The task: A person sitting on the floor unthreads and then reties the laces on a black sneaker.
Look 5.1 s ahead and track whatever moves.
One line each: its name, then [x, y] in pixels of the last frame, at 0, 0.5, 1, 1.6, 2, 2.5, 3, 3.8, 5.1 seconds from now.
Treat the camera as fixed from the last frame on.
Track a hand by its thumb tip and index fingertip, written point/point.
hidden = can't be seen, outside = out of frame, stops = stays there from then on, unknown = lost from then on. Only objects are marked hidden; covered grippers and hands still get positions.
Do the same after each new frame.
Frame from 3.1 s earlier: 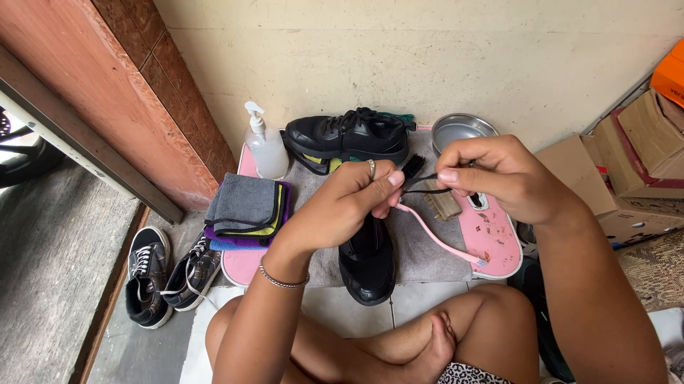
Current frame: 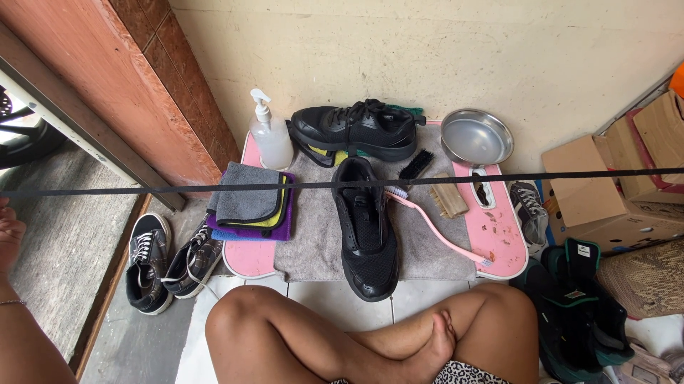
black shoelace: hidden [358, 196] [353, 161] [330, 165] [326, 170] [325, 171] [326, 169] stops

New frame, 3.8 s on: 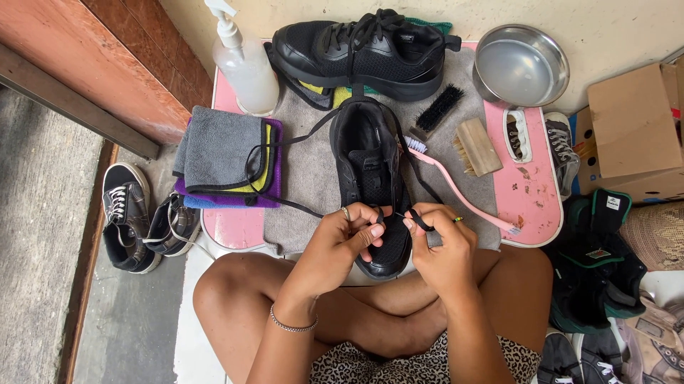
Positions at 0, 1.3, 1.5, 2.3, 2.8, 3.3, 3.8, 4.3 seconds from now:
left hand: [383, 226]/[385, 230] [381, 227]/[384, 232] [379, 226]/[382, 230] [373, 230]/[375, 229] [374, 223]/[373, 234] [373, 225]/[375, 234] [345, 217]/[348, 212] [351, 216]/[347, 209]
right hand: [409, 215]/[420, 238] [405, 210]/[424, 241] [406, 215]/[422, 217] [399, 211]/[402, 201] [395, 212]/[405, 205] [393, 209]/[399, 208] [395, 210]/[391, 205] [368, 213]/[361, 212]

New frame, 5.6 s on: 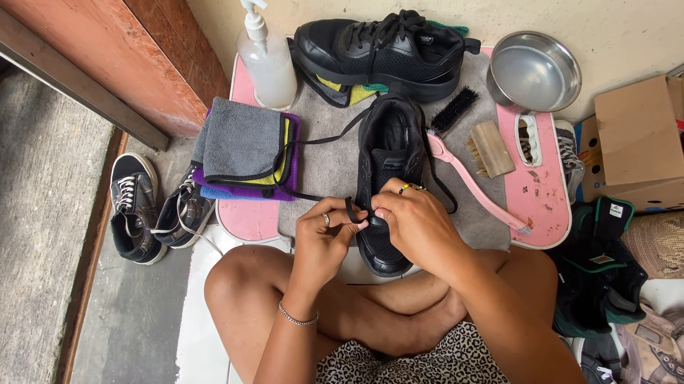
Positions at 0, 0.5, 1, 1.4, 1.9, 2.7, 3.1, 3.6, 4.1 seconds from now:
left hand: [366, 219]/[366, 219] [367, 215]/[368, 222] [368, 222]/[368, 225] [386, 234]/[359, 220] [384, 233]/[352, 228] [389, 208]/[387, 199] [389, 209]/[388, 202] [395, 212]/[394, 200] [393, 212]/[394, 202]
right hand: [380, 207]/[372, 211] [380, 212]/[380, 220] [381, 209]/[388, 217] [380, 209]/[380, 212] [396, 197]/[396, 203] [398, 195]/[392, 191] [402, 210]/[418, 213] [415, 191]/[407, 198] [398, 211]/[393, 207]

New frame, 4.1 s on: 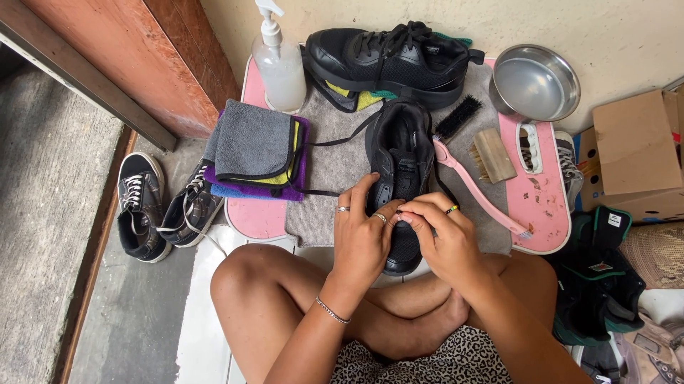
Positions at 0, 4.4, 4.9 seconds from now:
left hand: [398, 214]/[400, 205] [415, 228]/[372, 169] [417, 227]/[375, 174]

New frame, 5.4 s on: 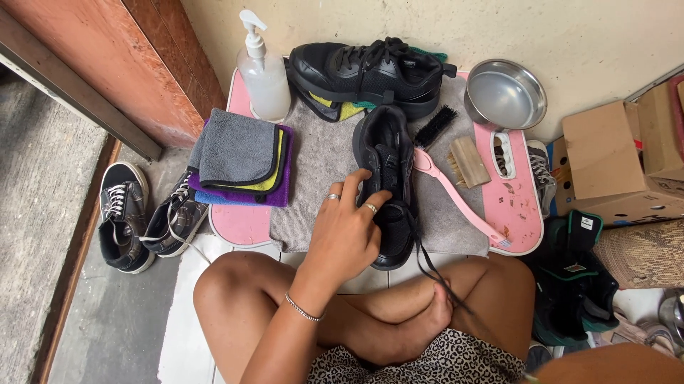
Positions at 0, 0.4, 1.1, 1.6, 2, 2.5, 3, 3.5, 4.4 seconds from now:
black shoelace: [409, 219] [398, 212] [387, 208] [385, 208] [388, 211] [389, 213] [388, 210] [381, 211] [372, 215]
left hand: [371, 227]/[388, 197] [369, 207]/[387, 189] [377, 211]/[376, 207] [376, 208]/[376, 206] [367, 207]/[370, 208] [376, 215]/[378, 207] [375, 208]/[376, 210] [375, 207]/[377, 209] [363, 214]/[364, 214]
right hand: outside/[585, 383] [417, 202]/[407, 189] [401, 209]/[396, 209] [431, 203]/[429, 197] [411, 215]/[408, 204] [402, 217]/[400, 205] [405, 215]/[399, 205] [389, 201]/[388, 205] [383, 203]/[389, 209]

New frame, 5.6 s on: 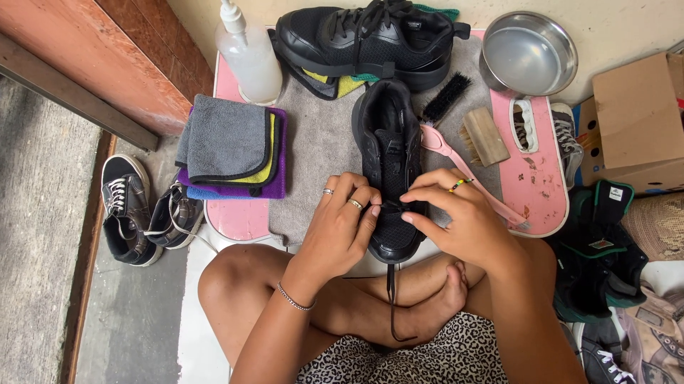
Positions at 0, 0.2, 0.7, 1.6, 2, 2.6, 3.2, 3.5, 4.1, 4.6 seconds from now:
black shoelace: [391, 205] [392, 203] [395, 203] [388, 200] [387, 205] [377, 204] [380, 205] [379, 204] [390, 207] [388, 208]
left hand: [376, 207]/[377, 207] [381, 209]/[383, 201] [377, 198]/[383, 197] [380, 207]/[371, 202] [372, 202]/[374, 204] [371, 206]/[372, 207] [372, 210]/[366, 212] [372, 210]/[369, 210] [380, 240]/[371, 181] [401, 244]/[390, 170]
right hand: [408, 210]/[404, 199] [407, 205]/[403, 202] [428, 186]/[414, 175] [403, 199]/[402, 201] [395, 208]/[390, 201] [387, 204]/[387, 201] [386, 205]/[385, 205] [385, 206]/[383, 205] [399, 213]/[400, 206] [397, 210]/[397, 210]

